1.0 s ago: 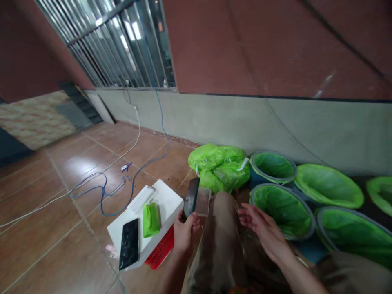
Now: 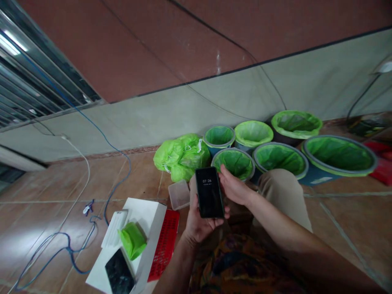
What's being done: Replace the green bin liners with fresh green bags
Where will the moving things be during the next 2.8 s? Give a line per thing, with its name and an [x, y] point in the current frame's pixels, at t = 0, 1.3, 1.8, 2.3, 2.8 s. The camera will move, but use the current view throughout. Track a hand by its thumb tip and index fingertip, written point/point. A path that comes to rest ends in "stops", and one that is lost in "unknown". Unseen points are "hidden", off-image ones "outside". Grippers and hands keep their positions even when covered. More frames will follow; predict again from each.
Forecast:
left hand: [197, 194]/[224, 201] [200, 190]/[225, 191] stops
right hand: [219, 165]/[203, 175] [219, 181]/[218, 192] [220, 182]/[219, 192] stops

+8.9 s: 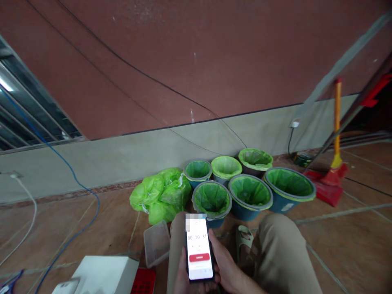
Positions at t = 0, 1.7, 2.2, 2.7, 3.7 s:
black smartphone: [198, 248] [200, 242] [197, 254] [197, 260] [181, 260]
left hand: [186, 248]/[212, 261] [187, 244]/[213, 250] [184, 253]/[212, 263] [182, 260]/[211, 271] [168, 267]/[194, 264]
right hand: [207, 232]/[195, 252] [208, 228]/[202, 250] [207, 234]/[205, 265] [205, 236]/[198, 266] [192, 242]/[178, 263]

